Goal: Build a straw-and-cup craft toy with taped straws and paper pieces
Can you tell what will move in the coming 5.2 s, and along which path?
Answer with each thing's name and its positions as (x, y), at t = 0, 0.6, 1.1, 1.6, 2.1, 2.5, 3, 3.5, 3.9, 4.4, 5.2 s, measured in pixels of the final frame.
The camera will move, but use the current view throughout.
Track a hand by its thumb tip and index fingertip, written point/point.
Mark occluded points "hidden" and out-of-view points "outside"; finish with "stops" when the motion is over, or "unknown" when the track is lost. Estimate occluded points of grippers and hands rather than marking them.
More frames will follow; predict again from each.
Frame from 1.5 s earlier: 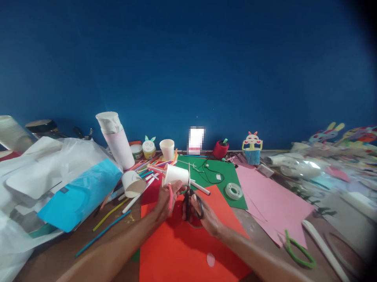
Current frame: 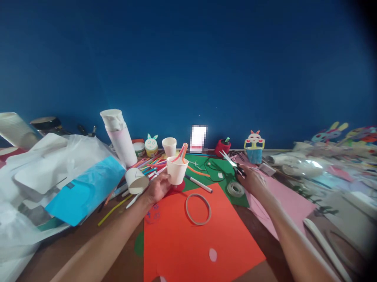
white paper cup with pink and orange straws: (177, 170) (177, 173) (177, 177) (181, 181) (180, 178) (177, 176) (175, 175) (178, 177) (181, 178) (181, 179) (191, 185)
black-handled scissors: (237, 167) (238, 175) (238, 175) (240, 176) (235, 166) (208, 181) (203, 189) (204, 190) (204, 189) (205, 189) hidden
white marker pen: (200, 184) (200, 184) (200, 184) (200, 184) (200, 184) (200, 184) (195, 192) stops
left hand: (170, 177)/(178, 167) (170, 173)/(182, 172) (171, 175)/(182, 172) (177, 181)/(183, 179) (174, 176)/(183, 172) (171, 173)/(179, 168) (170, 170)/(178, 166) (173, 174)/(181, 170) (174, 176)/(182, 171) (176, 177)/(184, 172) (189, 193)/(199, 184)
right hand: (238, 174)/(239, 166) (245, 181)/(242, 174) (246, 181)/(244, 177) (247, 182)/(245, 174) (240, 174)/(238, 168) (214, 188)/(210, 182) (211, 193)/(206, 187) (213, 195)/(206, 188) (214, 191)/(212, 189) (212, 188)/(207, 183) (203, 186)/(199, 177)

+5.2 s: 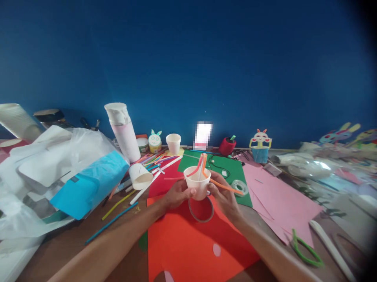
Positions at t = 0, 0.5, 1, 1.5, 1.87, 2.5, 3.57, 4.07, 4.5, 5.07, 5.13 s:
white paper cup with pink and orange straws: (197, 183) (194, 186) (193, 185) (193, 185) (194, 185) (198, 189) (199, 193) (199, 193) (197, 190) (197, 193) (197, 193)
left hand: (196, 190)/(205, 182) (199, 195)/(203, 183) (199, 194)/(202, 181) (201, 194)/(201, 178) (205, 199)/(205, 181) (204, 205)/(204, 182) (206, 211)/(207, 192) (208, 210)/(210, 195) (205, 204)/(207, 186) (207, 207)/(207, 191) (206, 207)/(207, 193)
right hand: (209, 184)/(206, 174) (208, 183)/(207, 182) (209, 182)/(207, 182) (215, 179)/(211, 176) (219, 179)/(216, 174) (208, 180)/(208, 183) (199, 191)/(197, 179) (199, 189)/(195, 184) (212, 176)/(206, 174) (205, 181)/(205, 188) (205, 182)/(204, 188)

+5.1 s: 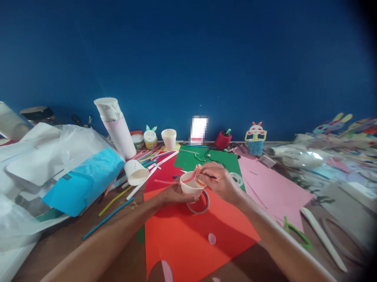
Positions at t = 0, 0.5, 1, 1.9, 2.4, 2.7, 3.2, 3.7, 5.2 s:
white paper cup with pink and orange straws: (192, 186) (187, 178) (188, 174) (190, 169) (193, 166) (192, 168) (189, 170) (187, 171) (193, 167)
left hand: (200, 199)/(202, 186) (193, 187)/(197, 174) unknown
right hand: (199, 175)/(199, 181) (222, 157)/(213, 154) (190, 178)/(192, 164) (192, 175)/(193, 167) (197, 170)/(194, 163) (194, 173)/(194, 165) (192, 178)/(193, 170) (192, 181)/(192, 170) (195, 176)/(196, 169)

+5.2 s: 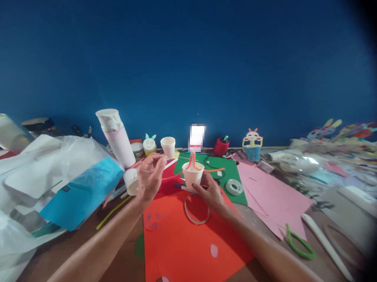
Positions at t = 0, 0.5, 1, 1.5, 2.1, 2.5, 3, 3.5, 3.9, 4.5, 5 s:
white paper cup with pink and orange straws: (193, 175) (192, 176) (192, 176) (195, 174) (191, 178) (187, 174) (186, 174) (186, 175) (186, 175) (175, 168) (173, 167)
right hand: (195, 184)/(196, 176) (193, 186)/(196, 178) (194, 186)/(197, 178) (195, 185)/(198, 177) (192, 190)/(195, 179) (192, 188)/(193, 177) (191, 189)/(192, 179) (190, 189)/(193, 180) (191, 188)/(193, 179) (191, 192)/(188, 189) (190, 195)/(187, 195)

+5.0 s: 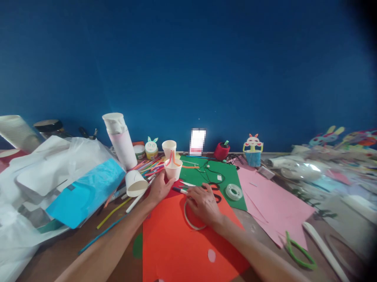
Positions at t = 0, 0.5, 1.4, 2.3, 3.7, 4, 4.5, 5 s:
white paper cup with pink and orange straws: (173, 170) (173, 170) (177, 163) (177, 163) (171, 168) (172, 169) (174, 171) (175, 172)
left hand: (174, 178)/(171, 172) (173, 178)/(170, 172) (171, 178)/(171, 170) (176, 166)/(173, 163) (173, 178)/(171, 167) (173, 178)/(170, 168) (173, 180)/(171, 172) (174, 181)/(172, 171)

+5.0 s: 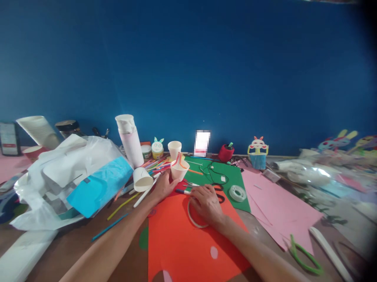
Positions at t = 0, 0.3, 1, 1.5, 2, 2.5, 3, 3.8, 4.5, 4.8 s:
white paper cup with pink and orange straws: (180, 171) (183, 173) (190, 179) (190, 180) (190, 180) (187, 177) (189, 179) (190, 181) (191, 183) (189, 185)
left hand: (179, 179)/(177, 170) (181, 181)/(182, 169) (191, 190)/(190, 174) (193, 190)/(193, 176) (192, 190)/(192, 174) (191, 185)/(189, 172) (192, 190)/(192, 174) (193, 191)/(193, 175) (191, 186)/(192, 175) (183, 176)/(184, 179)
right hand: (192, 196)/(191, 196) (199, 186)/(197, 181) (202, 185)/(201, 187) (200, 186)/(202, 187) (200, 186)/(200, 186) (203, 180)/(200, 177) (203, 181)/(200, 180) (204, 180)/(202, 178) (204, 182)/(201, 185) (201, 183)/(200, 189)

